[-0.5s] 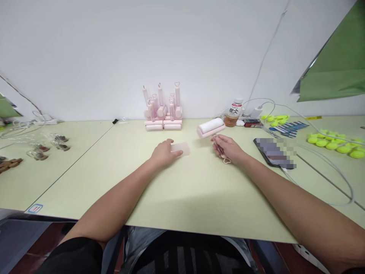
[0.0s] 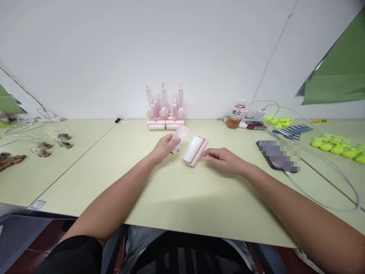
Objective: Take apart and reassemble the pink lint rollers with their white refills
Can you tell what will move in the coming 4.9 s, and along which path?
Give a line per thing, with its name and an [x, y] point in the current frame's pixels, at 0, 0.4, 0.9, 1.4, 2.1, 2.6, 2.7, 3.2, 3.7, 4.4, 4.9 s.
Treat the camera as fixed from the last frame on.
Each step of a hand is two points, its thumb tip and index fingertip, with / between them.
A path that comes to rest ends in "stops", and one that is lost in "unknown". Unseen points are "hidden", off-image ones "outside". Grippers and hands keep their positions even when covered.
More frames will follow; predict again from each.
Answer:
pink lint roller head frame: [200, 153] [198, 156] [188, 142] [199, 134] [190, 121] stops
clear pink handle with heart loop: [207, 157] [205, 160] [209, 135] [211, 118] [190, 105] stops
white lint refill roll: [193, 148] [190, 150] [181, 142] [195, 134] hidden hidden hidden hidden hidden hidden hidden
translucent pink roller cover: [179, 139] [191, 150] [181, 142] [194, 135] [189, 124] stops
left hand: [181, 138]/[179, 140] [193, 155]/[190, 146] [185, 138]/[188, 143] [195, 151]/[196, 152] [199, 161]/[200, 159] [197, 161]/[197, 158] [196, 161]/[198, 158] [194, 161]/[196, 160] [196, 161]/[196, 160] [196, 161]/[197, 154] [198, 162]/[199, 160]
right hand: [206, 159]/[206, 162] [203, 162]/[205, 165] [207, 150]/[203, 143] [198, 126]/[201, 129] [188, 113]/[190, 113] [199, 146]/[198, 141] [197, 153]/[195, 149] [192, 160]/[189, 159] [192, 160]/[190, 159] [186, 108]/[182, 95] [192, 104]/[193, 100]

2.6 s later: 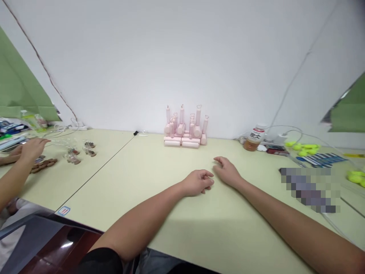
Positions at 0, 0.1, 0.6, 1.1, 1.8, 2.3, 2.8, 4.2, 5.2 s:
pink lint roller head frame: [204, 138] [204, 138] [204, 138] [204, 138] [204, 138] [204, 138] [206, 138] [216, 162] [198, 161]
clear pink handle with heart loop: [205, 125] [205, 125] [205, 125] [205, 125] [206, 125] [206, 124] [208, 126] [211, 144] [179, 160]
white lint refill roll: hidden hidden hidden hidden hidden hidden hidden [217, 171] [205, 162]
translucent pink roller cover: [204, 142] [204, 142] [204, 142] [204, 142] [204, 142] [204, 142] [205, 143] [218, 171] [228, 163]
right hand: [216, 166]/[214, 160] [214, 173]/[211, 168] [208, 180]/[205, 178] [209, 180]/[206, 179] [203, 127]/[199, 115] [209, 122]/[209, 119] [202, 123]/[206, 119] [226, 169]/[226, 160] [228, 166]/[225, 159]

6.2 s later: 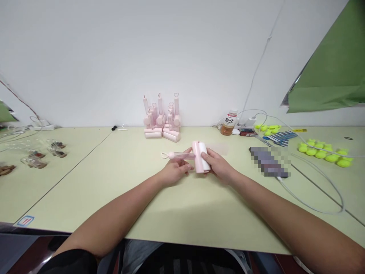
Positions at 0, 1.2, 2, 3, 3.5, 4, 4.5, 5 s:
pink lint roller head frame: [197, 158] [191, 174] [187, 170] [184, 164] stops
clear pink handle with heart loop: [178, 156] [183, 197] [180, 193] [181, 181] stops
white lint refill roll: [204, 156] [193, 164] [191, 159] [197, 162] [198, 164] [197, 159] [196, 151] [195, 151]
round pink end cap: hidden hidden hidden hidden [186, 162] [182, 155] [177, 153] [191, 163]
left hand: [194, 165]/[195, 151] [185, 163]/[179, 159] [184, 155]/[177, 156] [185, 160]/[187, 155] [186, 165]/[188, 160] [182, 159]/[184, 152] [185, 158]/[183, 145] [193, 168]/[186, 166]
right hand: [199, 152]/[196, 152] [191, 168]/[185, 159] [188, 161]/[185, 154] [196, 159]/[192, 158] [198, 157]/[194, 160] [202, 161]/[195, 152] [207, 153]/[199, 146] [206, 155]/[199, 147]

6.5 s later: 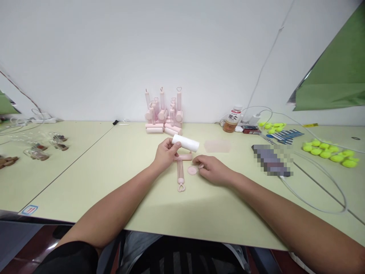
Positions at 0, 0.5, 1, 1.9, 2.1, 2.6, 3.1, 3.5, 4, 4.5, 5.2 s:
pink lint roller head frame: [182, 158] [182, 158] [182, 158] [182, 158] [182, 158] [182, 158] [181, 159] [179, 151] [181, 148] [185, 156] [188, 158]
clear pink handle with heart loop: [181, 175] [181, 175] [181, 175] [181, 175] [181, 175] [181, 175] [180, 178] [185, 168] [196, 156] [197, 160] [197, 163]
white lint refill roll: [186, 143] [187, 145] [187, 145] [203, 141] [234, 135] [237, 141] [239, 139] [236, 140] stops
round pink end cap: [193, 170] [193, 170] [202, 167] [213, 158] stops
round pink end cap: [200, 166] hidden hidden [222, 158] stops
left hand: [182, 142]/[178, 146] [183, 144]/[178, 148] [183, 144]/[177, 148] [193, 152]/[190, 144] [185, 151]/[185, 148] [180, 156]/[181, 152] [181, 157]/[179, 161] [178, 151]/[176, 155] [182, 149]/[178, 152] [190, 158]/[193, 156] [193, 159]/[192, 159]
right hand: [201, 168]/[194, 164] [201, 169]/[195, 169] [200, 169]/[201, 171] [213, 142]/[215, 137] [236, 129]/[241, 127] [235, 135]/[240, 134] [239, 131]/[242, 128] [212, 152]/[210, 146] [204, 153]/[199, 149] [198, 168]/[202, 169] [197, 171]/[201, 172]

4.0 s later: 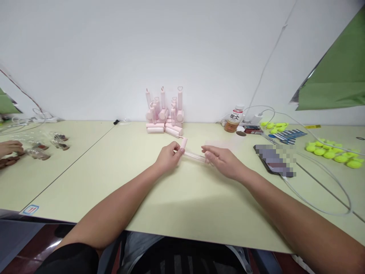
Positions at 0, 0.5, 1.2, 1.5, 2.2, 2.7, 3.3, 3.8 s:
pink lint roller head frame: [182, 148] [186, 157] [188, 160] [188, 163] [191, 162] [189, 162] [181, 147] [210, 146]
clear pink handle with heart loop: [197, 157] [198, 161] [198, 163] [199, 164] [200, 165] [200, 164] [213, 163] [214, 171]
left hand: [183, 149]/[179, 152] [191, 158]/[194, 156] [194, 159]/[193, 159] [194, 162]/[193, 161] [197, 163]/[194, 162] [197, 161]/[193, 161] [187, 145]/[183, 147] [209, 146]/[206, 146]
right hand: [205, 153]/[200, 149] [199, 168]/[203, 169] [198, 171]/[202, 172] [199, 172]/[204, 173] [199, 173]/[205, 174] [199, 173]/[206, 174] [214, 169]/[211, 166] [215, 175]/[210, 171]

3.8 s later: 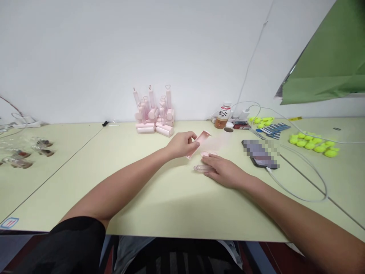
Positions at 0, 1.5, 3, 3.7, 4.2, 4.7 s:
pink lint roller head frame: [197, 145] [214, 156] [214, 150] [212, 150] [209, 150] [209, 150]
clear pink handle with heart loop: [204, 168] [205, 170] [208, 162] [211, 160] [231, 145] [226, 145]
left hand: [199, 144]/[196, 144] [208, 156]/[208, 153] [206, 148]/[207, 152] [202, 156]/[202, 151] [188, 161]/[187, 156] [182, 165]/[181, 162]
right hand: [206, 173]/[201, 168] [207, 175]/[202, 168] [208, 167]/[201, 156] [210, 168]/[205, 158] [224, 151]/[225, 154] [219, 152]/[221, 154]

